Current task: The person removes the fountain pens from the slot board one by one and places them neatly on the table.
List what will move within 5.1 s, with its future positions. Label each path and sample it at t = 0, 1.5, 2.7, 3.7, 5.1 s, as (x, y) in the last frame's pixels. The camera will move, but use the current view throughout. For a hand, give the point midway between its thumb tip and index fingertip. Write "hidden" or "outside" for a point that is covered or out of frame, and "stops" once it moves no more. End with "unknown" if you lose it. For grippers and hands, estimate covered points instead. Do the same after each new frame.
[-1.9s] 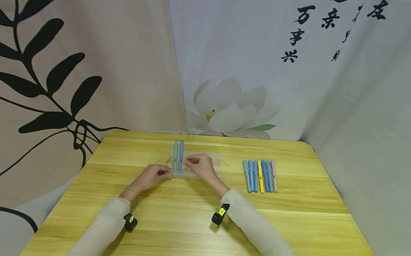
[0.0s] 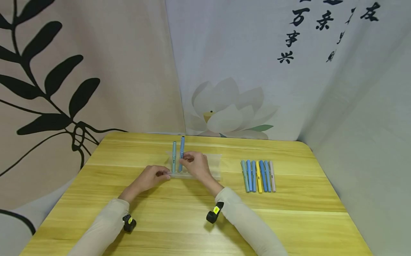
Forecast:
blue fountain pen: (182, 153) (213, 154) (241, 156) (270, 162) (280, 174)
right hand: (177, 158) (207, 158) (235, 160) (265, 165) (276, 177)

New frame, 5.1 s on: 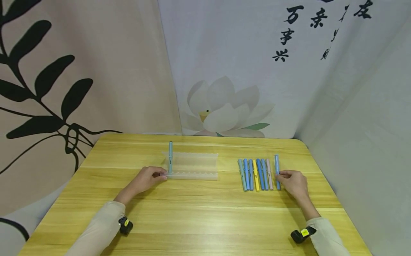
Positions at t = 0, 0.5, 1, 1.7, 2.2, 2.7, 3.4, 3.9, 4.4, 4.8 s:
right hand: (273, 175) (272, 176) (272, 176) (255, 164) (236, 162) (215, 161) (193, 163) (182, 162) (172, 161) (167, 161)

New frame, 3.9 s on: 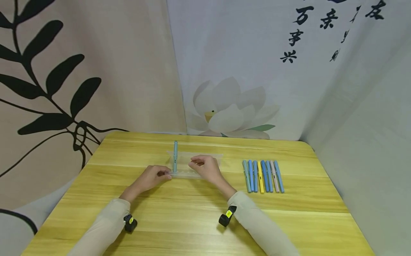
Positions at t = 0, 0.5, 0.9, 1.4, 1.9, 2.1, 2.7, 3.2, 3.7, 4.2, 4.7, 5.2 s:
light teal fountain pen: (175, 157) (175, 157) (175, 157) (175, 157) (175, 156) (176, 154) (182, 152) (194, 153) (205, 153) (218, 152) (230, 152) (245, 154)
right hand: (186, 161) (176, 160) (172, 160) (171, 161) (171, 160) (171, 157) (178, 155) (189, 155) (201, 156) (213, 154) (225, 154) (240, 157)

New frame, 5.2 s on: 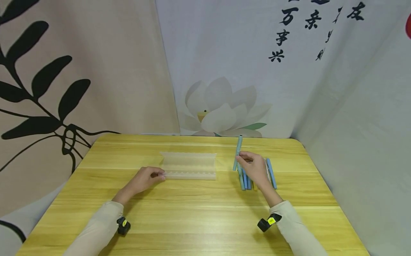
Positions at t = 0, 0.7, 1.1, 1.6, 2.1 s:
light teal fountain pen: (238, 153) (261, 157) (271, 162) (277, 168) (278, 172)
right hand: (233, 155) (257, 158) (268, 163) (274, 168) (273, 173)

